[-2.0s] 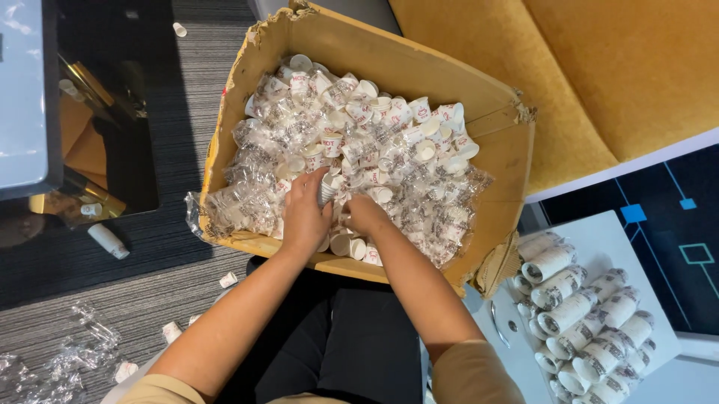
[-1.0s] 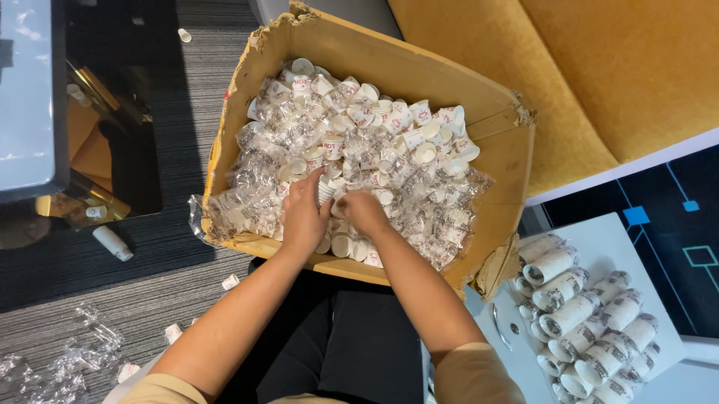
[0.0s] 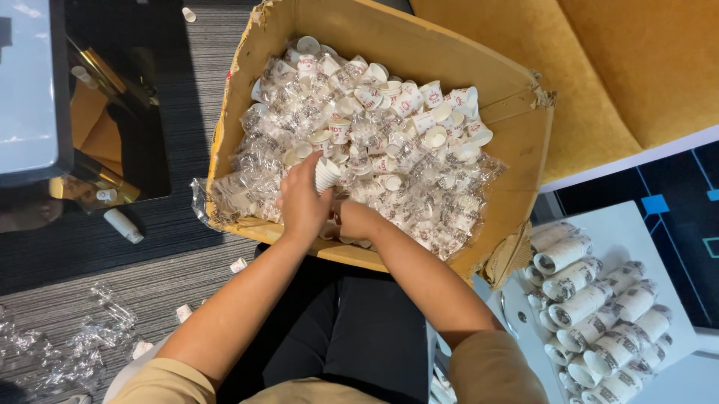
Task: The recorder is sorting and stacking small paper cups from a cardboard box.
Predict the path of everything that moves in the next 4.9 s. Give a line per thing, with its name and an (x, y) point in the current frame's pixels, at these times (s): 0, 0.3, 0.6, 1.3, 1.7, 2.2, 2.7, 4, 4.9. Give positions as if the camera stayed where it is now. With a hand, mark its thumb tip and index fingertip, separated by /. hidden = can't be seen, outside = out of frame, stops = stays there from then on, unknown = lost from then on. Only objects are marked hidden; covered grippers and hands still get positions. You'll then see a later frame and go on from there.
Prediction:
stack of nested white paper cups: (326, 175) (327, 178) (347, 190) (344, 181) (331, 169) (283, 159) (318, 169) (337, 183) (348, 187)
small paper cup with red print: hidden (351, 204) (381, 158) hidden hidden hidden hidden hidden hidden
left hand: (328, 193)/(317, 155) (332, 191)/(320, 155) (351, 205)/(344, 166) (352, 200)/(336, 153) (344, 187)/(330, 150) (301, 166)/(260, 140) (324, 175)/(295, 142) (342, 205)/(328, 162) (347, 210)/(341, 167)
right hand: (327, 235)/(325, 214) (357, 197)/(352, 193) (392, 164)/(398, 151) (359, 183)/(355, 173) (357, 177)/(358, 156) (356, 189)/(370, 186) (342, 218)/(336, 195) (352, 176)/(349, 167) (374, 178)/(375, 165)

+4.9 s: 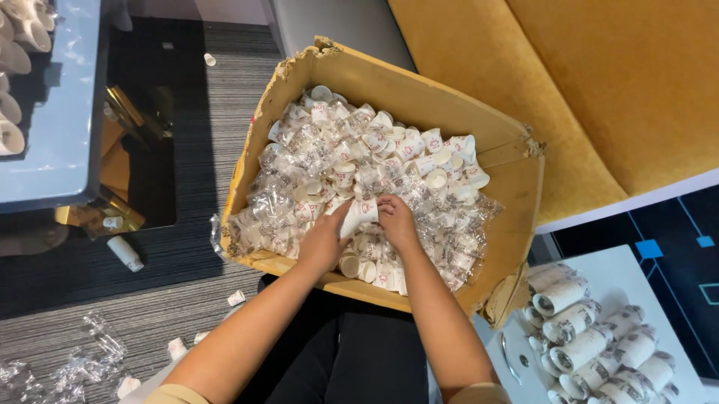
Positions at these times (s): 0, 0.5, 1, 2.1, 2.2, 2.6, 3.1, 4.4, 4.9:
stack of nested white paper cups: (351, 221) (338, 218) (330, 221) (313, 212) (313, 213) (341, 231) (335, 220) (374, 210) (375, 212)
left hand: (349, 243)/(345, 203) (339, 235)/(338, 198) (333, 236)/(321, 193) (324, 225)/(304, 190) (323, 226)/(303, 190) (338, 254)/(335, 207) (341, 240)/(318, 197) (344, 233)/(347, 217) (346, 231)/(341, 218)
right hand: (375, 214)/(375, 201) (351, 231)/(348, 233) (349, 235)/(349, 231) (349, 241)/(335, 236) (350, 241)/(336, 237) (362, 217)/(356, 202) (331, 236)/(338, 197) (372, 211)/(401, 187) (372, 213)/(401, 187)

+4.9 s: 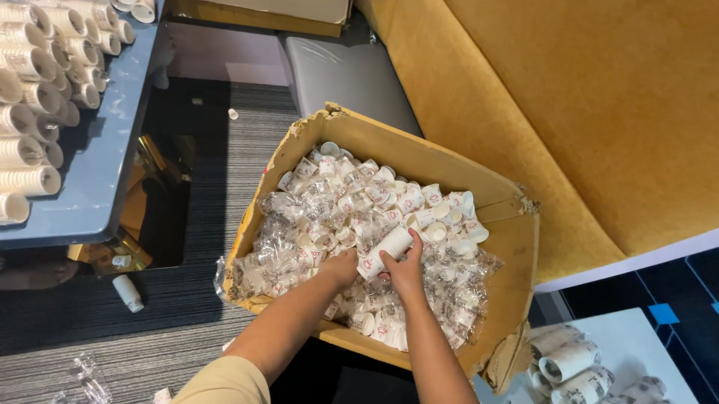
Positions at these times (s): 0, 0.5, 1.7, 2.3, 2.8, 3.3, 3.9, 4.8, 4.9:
stack of nested white paper cups: (385, 252) (365, 264) (371, 250) (375, 251) (357, 266) (349, 241) (333, 227) (342, 235) (345, 240)
left hand: (357, 271)/(353, 258) (336, 239)/(331, 218) (341, 245)/(338, 238) (319, 257)/(320, 253) (349, 247)/(347, 238) (358, 265)/(357, 232) (348, 245)/(328, 215) (352, 258)/(340, 227) (354, 263)/(341, 233)
right hand: (383, 253)/(410, 229) (359, 272)/(384, 232) (361, 268)/(388, 227) (365, 267)/(392, 228) (350, 284)/(361, 236) (355, 272)/(370, 225) (385, 268)/(383, 251) (395, 255)/(393, 235) (402, 250)/(401, 235)

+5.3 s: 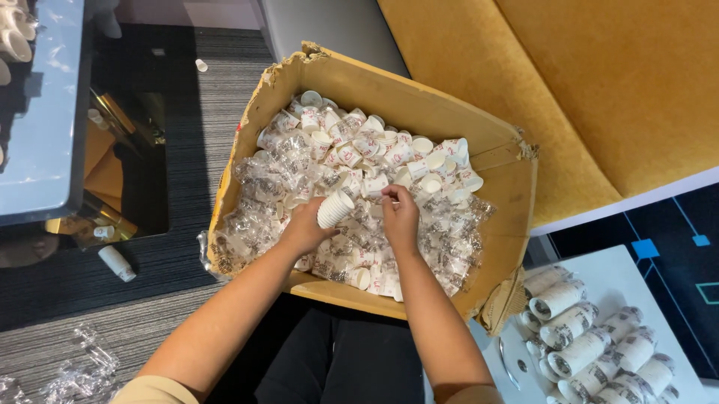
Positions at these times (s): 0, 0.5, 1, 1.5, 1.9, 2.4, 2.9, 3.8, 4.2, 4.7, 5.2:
stack of nested white paper cups: (335, 209) (330, 205) (338, 210) (342, 212) (341, 208) (343, 217) (344, 214) (330, 190) (343, 200) (351, 214) (346, 211)
small paper cup with red print: hidden hidden hidden (374, 200) (349, 195) hidden hidden hidden hidden hidden hidden
left hand: (337, 233)/(327, 200) (335, 229)/(322, 199) (343, 234)/(333, 202) (344, 236)/(333, 202) (348, 234)/(344, 201) (345, 242)/(337, 209) (346, 240)/(331, 204) (338, 217)/(317, 185) (346, 231)/(331, 190) (349, 243)/(343, 202) (341, 238)/(334, 199)
right hand: (386, 198)/(384, 189) (367, 209)/(356, 191) (358, 225)/(347, 210) (388, 204)/(387, 197) (363, 227)/(365, 193) (378, 202)/(390, 181) (343, 231)/(357, 191) (383, 212)/(394, 189) (366, 229)/(358, 207) (378, 217)/(381, 200) (392, 198)/(382, 199)

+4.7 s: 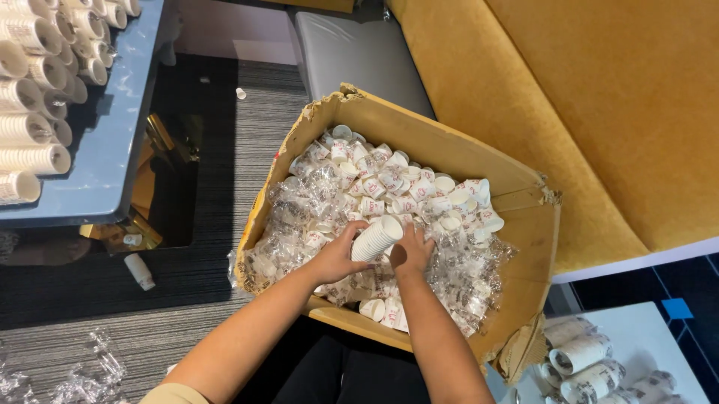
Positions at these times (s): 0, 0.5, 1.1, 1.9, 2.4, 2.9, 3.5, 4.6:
stack of nested white paper cups: (375, 239) (370, 236) (368, 239) (372, 246) (366, 232) (368, 239) (369, 236) (388, 216)
small paper cup with red print: hidden hidden hidden hidden (404, 226) (379, 238) hidden hidden
left hand: (371, 268)/(368, 226) (363, 262)/(360, 223) (356, 262)/(362, 230) (371, 265)/(368, 235) (363, 251)/(355, 223) (363, 260)/(365, 228) (367, 256)/(365, 224) (364, 249)/(361, 212)
right hand: (400, 244)/(403, 227) (416, 226)/(406, 227) (390, 230)/(389, 238) (381, 241)/(381, 221) (404, 231)/(412, 214) (385, 235)/(379, 213) (389, 232)/(394, 214) (371, 242)/(421, 196)

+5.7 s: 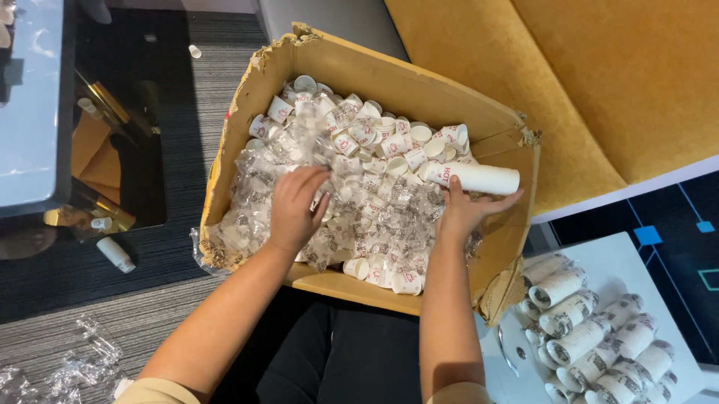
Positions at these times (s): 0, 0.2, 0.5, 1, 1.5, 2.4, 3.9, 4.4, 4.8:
stack of nested white paper cups: (474, 178) (464, 176) (442, 171) (386, 176) (384, 178) (371, 179) (342, 205) (344, 207) (344, 223)
clear plastic sleeve: (318, 146) (344, 197) (345, 203) (340, 215) (341, 214) (341, 220) stops
left hand: (328, 193)/(326, 173) (321, 188)/(320, 181) (326, 193)/(328, 190) (341, 208)/(338, 199) (333, 199)/(334, 193) (348, 215)/(330, 169) (331, 198)/(329, 184) (327, 196)/(319, 181) (348, 215)/(344, 192)
right hand: (453, 181)/(520, 189) (447, 181)/(505, 185) (427, 182)/(484, 174) (374, 195)/(434, 154) (372, 197)/(428, 153) (355, 197)/(413, 158) (355, 197)/(354, 189) (357, 197)/(358, 193) (367, 195)/(366, 191)

